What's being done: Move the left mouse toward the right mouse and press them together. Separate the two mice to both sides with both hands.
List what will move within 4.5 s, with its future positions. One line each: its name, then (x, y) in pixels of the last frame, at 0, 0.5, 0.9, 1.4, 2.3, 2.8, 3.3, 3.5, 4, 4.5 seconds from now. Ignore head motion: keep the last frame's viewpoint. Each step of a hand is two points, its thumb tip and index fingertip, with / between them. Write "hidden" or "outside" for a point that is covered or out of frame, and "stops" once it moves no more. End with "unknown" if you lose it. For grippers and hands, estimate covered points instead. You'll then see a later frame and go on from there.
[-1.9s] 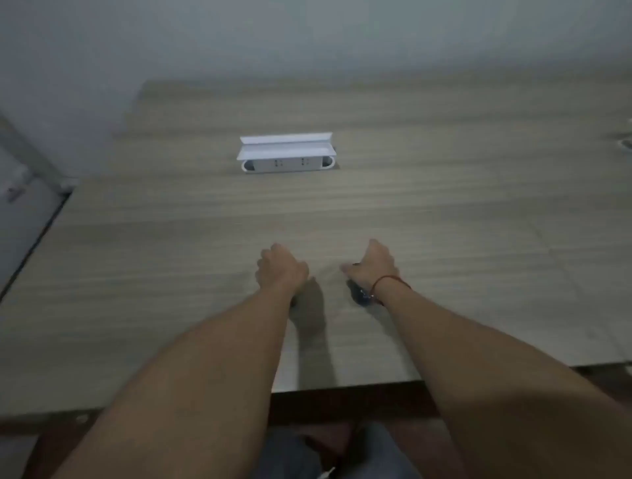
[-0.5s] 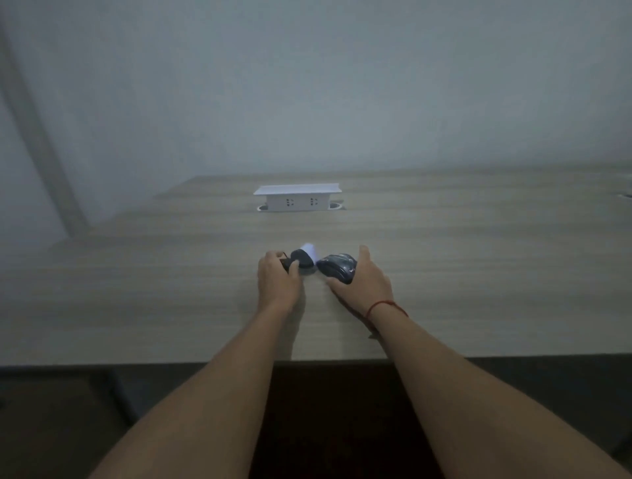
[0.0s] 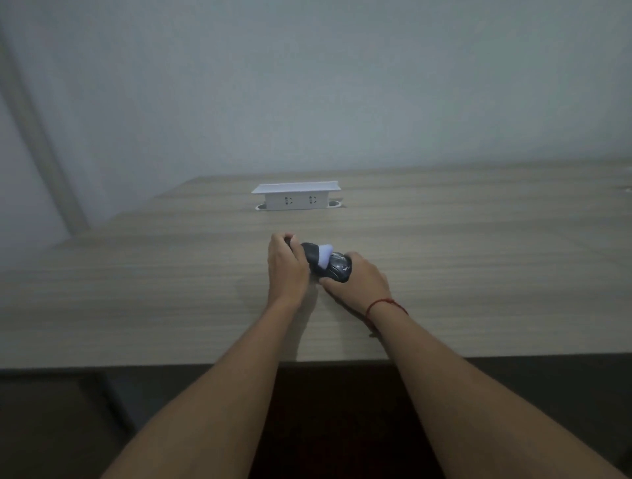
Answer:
black brush with white bristles: (312, 253) (327, 256) (321, 250) (314, 260) (301, 261) (298, 267) (299, 269) (299, 270) (314, 276) (312, 271)
left hand: (291, 237)/(291, 238) (314, 233)/(307, 242) (316, 231)/(305, 243) (298, 224)/(294, 245) (282, 232)/(279, 251) (284, 235)/(278, 252) (297, 256)/(277, 275) (294, 257)/(276, 277) (293, 264)/(289, 282) (307, 262)/(297, 285)
right hand: (317, 280)/(336, 265) (324, 280)/(337, 265) (317, 278)/(335, 266) (319, 284)/(335, 267) (323, 285)/(338, 264) (325, 285)/(337, 265) (324, 283)/(339, 263) (331, 263)/(339, 270) (344, 255)/(344, 272) (342, 254)/(345, 269)

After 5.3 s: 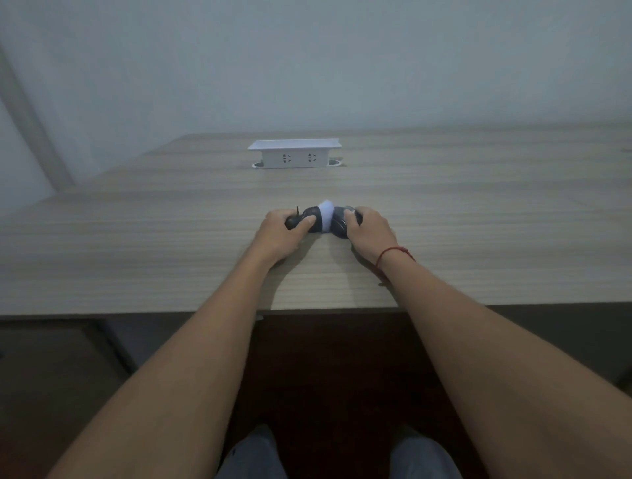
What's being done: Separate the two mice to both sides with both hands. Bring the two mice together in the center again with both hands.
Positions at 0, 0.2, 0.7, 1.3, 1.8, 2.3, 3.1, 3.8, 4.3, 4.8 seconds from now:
black brush with white bristles: (312, 217) (321, 226) (305, 215) (311, 215) (289, 204) (294, 212) (309, 202) (292, 209) (298, 212) (299, 217)
dark gray computer mouse: (343, 221) (341, 218) (337, 222) (341, 218) (332, 225) stops
left hand: (311, 218)/(298, 234) (320, 223)/(311, 239) (307, 213)/(292, 232) (308, 215)/(300, 230) (284, 199)/(279, 210) (290, 201)/(282, 211) (298, 182)/(290, 195) (278, 191)/(274, 202) (284, 193)/(284, 207) (288, 200)/(286, 214)
right hand: (349, 209)/(348, 220) (349, 209)/(349, 219) (347, 211)/(347, 221) (324, 223)/(344, 218) (318, 236)/(339, 218) (322, 238)/(338, 214) (324, 243)/(338, 216) (330, 230)/(359, 206) (324, 218)/(344, 220) (329, 217)/(343, 225)

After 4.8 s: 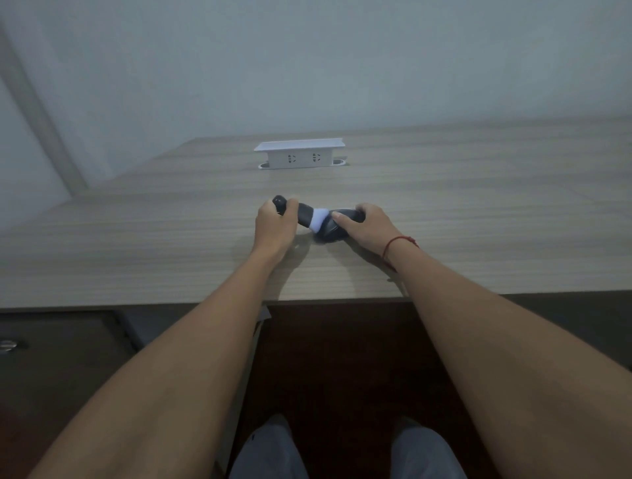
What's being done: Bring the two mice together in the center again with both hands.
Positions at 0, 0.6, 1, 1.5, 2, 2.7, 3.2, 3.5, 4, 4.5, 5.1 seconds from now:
black brush with white bristles: (303, 213) (308, 213) (311, 219) (315, 223) (304, 210) (303, 220) (307, 208) (306, 212) (318, 209) (301, 211) (301, 217)
left hand: (292, 198)/(291, 211) (296, 193)/(293, 205) (298, 200)/(295, 214) (304, 206)/(300, 221) (292, 191)/(287, 208) (288, 200)/(284, 212) (294, 189)/(294, 205) (294, 193)/(289, 205) (306, 191)/(304, 204) (288, 191)/(286, 204) (285, 195)/(284, 208)
right hand: (332, 214)/(346, 221) (334, 213)/(347, 217) (335, 211)/(349, 215) (341, 208)/(358, 212) (333, 218)/(361, 202) (331, 233)/(356, 208) (320, 235)/(346, 218) (319, 237)/(342, 214) (329, 241)/(334, 216) (332, 240)/(342, 210) (336, 239)/(340, 208)

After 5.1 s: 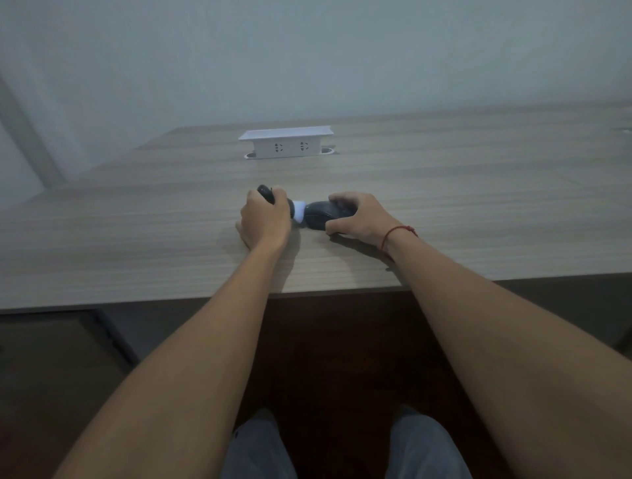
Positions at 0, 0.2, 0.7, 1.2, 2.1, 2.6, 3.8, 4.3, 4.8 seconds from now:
black brush with white bristles: (289, 206) (302, 197) (290, 206) (299, 187) (293, 210) (297, 213) (308, 212) (295, 208) (293, 206)
left hand: (272, 184)/(271, 198) (288, 176)/(287, 189) (276, 186)/(276, 198) (284, 171)/(282, 181) (281, 188)/(276, 199) (289, 195)/(282, 207) (303, 194)/(303, 209) (288, 189)/(281, 200) (285, 188)/(287, 200)
right hand: (325, 229)/(329, 197) (325, 230)/(328, 198) (318, 232)/(327, 199) (316, 221)/(330, 196) (324, 204)/(335, 199) (324, 201)/(337, 196) (325, 201)/(336, 196) (322, 202)/(335, 197) (314, 208)/(331, 199)

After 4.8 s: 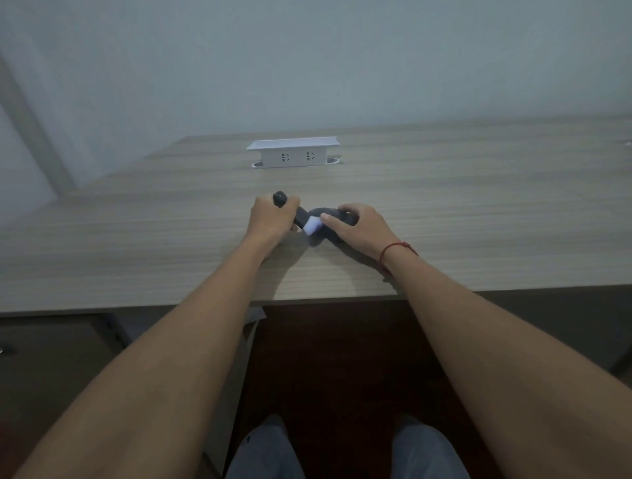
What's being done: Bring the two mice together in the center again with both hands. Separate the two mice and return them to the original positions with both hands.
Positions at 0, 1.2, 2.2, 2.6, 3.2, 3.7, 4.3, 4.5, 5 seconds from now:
black brush with white bristles: (300, 215) (296, 209) (315, 201) (327, 195) (311, 196) (308, 221) (313, 225) stops
left hand: (293, 197)/(295, 209) (288, 191)/(281, 202) (309, 185)/(307, 198) (318, 181)/(318, 192) (301, 179)/(300, 189) (304, 207)/(303, 220) (309, 213)/(304, 224) (308, 216)/(301, 226) (307, 213)/(296, 230)
right hand: (321, 218)/(337, 209) (318, 211)/(347, 223) (306, 230)/(339, 199) (317, 234)/(336, 206) (314, 228)/(329, 230) (328, 210)/(340, 225) (345, 201)/(350, 224) (345, 201)/(351, 221) (348, 201)/(355, 220)

